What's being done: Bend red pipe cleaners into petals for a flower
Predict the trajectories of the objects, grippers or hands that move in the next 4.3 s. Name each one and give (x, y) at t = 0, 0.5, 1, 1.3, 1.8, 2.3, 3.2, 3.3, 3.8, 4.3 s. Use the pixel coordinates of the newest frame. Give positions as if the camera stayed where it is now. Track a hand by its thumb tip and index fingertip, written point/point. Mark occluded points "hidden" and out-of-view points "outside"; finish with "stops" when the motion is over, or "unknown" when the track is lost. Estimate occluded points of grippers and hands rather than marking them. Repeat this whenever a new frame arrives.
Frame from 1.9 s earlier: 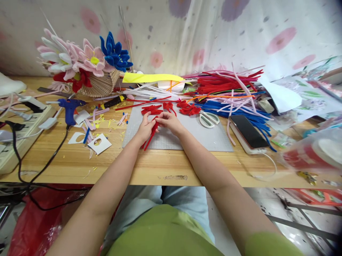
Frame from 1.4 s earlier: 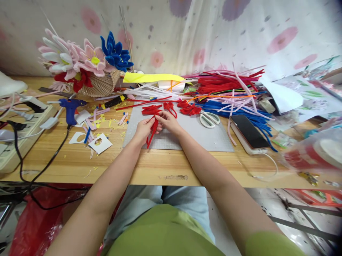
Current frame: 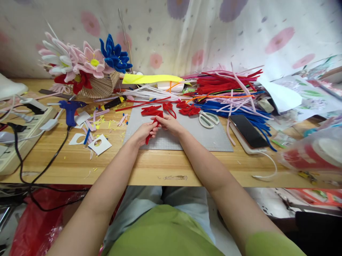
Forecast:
right hand: (154, 116)/(151, 121) (156, 112)/(155, 117) (155, 116)/(155, 120) (155, 117)/(156, 121) (156, 118)/(158, 122) (157, 121)/(158, 123) (156, 117)/(154, 119) stops

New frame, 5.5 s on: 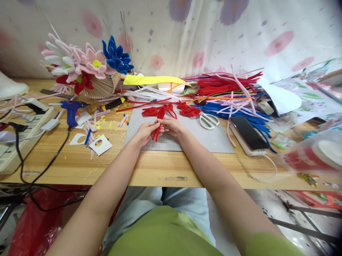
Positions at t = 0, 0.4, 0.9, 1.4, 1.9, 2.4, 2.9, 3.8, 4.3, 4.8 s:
left hand: (160, 124)/(162, 126) (165, 126)/(164, 127) (158, 123)/(161, 124) (156, 120)/(159, 121) (153, 119)/(155, 120) (158, 122)/(158, 124) (157, 122)/(161, 124) (154, 121)/(157, 119) (153, 122)/(155, 120) (153, 121)/(154, 120)
right hand: (156, 120)/(156, 122) (156, 118)/(158, 121) (157, 117)/(155, 120) (157, 116)/(158, 122) (155, 124)/(156, 125) (156, 119)/(157, 120) (157, 121)/(158, 121) (159, 122)/(166, 124) stops

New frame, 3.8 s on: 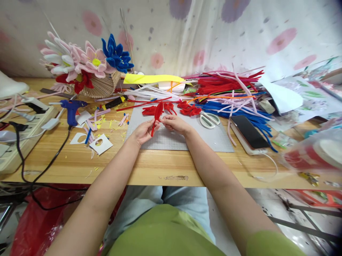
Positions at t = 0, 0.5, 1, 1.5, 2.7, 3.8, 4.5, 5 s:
left hand: (155, 121)/(158, 118) (153, 121)/(155, 119) (153, 120)/(155, 120) (160, 122)/(161, 125) (161, 122)/(160, 124) (154, 116)/(153, 118) (160, 122)/(156, 125) (162, 131)/(159, 126)
right hand: (160, 121)/(166, 123) (159, 121)/(168, 124) (159, 122)/(168, 125) (158, 118)/(161, 119) (157, 114)/(162, 117) (151, 119)/(158, 125) (155, 121)/(157, 121) (156, 120)/(159, 119)

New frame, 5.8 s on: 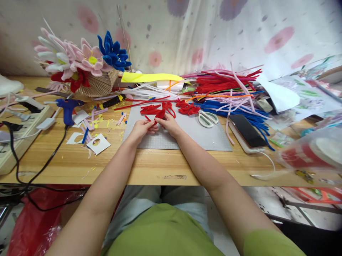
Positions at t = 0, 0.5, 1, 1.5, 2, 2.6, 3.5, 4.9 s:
red pipe cleaner petal: (159, 117) (158, 116) (158, 117) (159, 116) (157, 118) (152, 114) (159, 116) (160, 114)
left hand: (158, 120)/(157, 124) (156, 118)/(152, 124) (155, 120)/(155, 124) (153, 116)/(154, 119) (159, 122)/(157, 126) (155, 117)/(151, 120) (155, 123)/(155, 122) (155, 120)/(154, 116)

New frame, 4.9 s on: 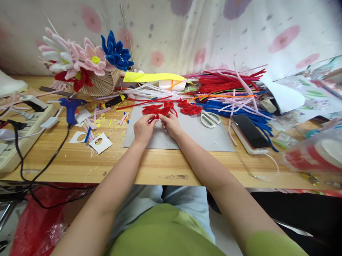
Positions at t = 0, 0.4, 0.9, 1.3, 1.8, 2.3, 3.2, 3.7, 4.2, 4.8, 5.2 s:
red pipe cleaner petal: (162, 114) (162, 114) (159, 116) (160, 115) (159, 116) (157, 117) (151, 115) (149, 121) (146, 121) (146, 120) (149, 120)
left hand: (157, 119)/(156, 116) (157, 120)/(159, 118) (161, 125)/(158, 125) (158, 121)/(156, 121) (162, 123)/(156, 122) (160, 122)/(155, 125) (153, 115)/(152, 123) (144, 116)/(142, 120) (155, 119)/(150, 121) (155, 120)/(150, 118) (155, 116)/(151, 117)
right hand: (158, 114)/(161, 117) (158, 115)/(160, 117) (155, 119)/(157, 118) (156, 116)/(159, 116) (156, 118)/(157, 119) (159, 113)/(160, 116) (154, 120)/(156, 119) (153, 123)/(156, 126) (152, 124)/(155, 127) (154, 120)/(156, 124) (150, 126)/(153, 128)

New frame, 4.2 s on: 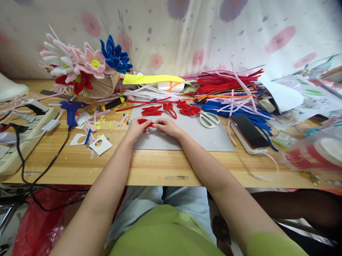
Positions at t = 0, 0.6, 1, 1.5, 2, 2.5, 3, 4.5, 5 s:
left hand: (154, 120)/(149, 122) (154, 121)/(149, 119) (154, 117)/(150, 119) (154, 118)/(152, 122) (151, 112)/(148, 117) (152, 120)/(153, 121) (153, 122)/(153, 123) (152, 116)/(150, 119) (157, 119)/(153, 125)

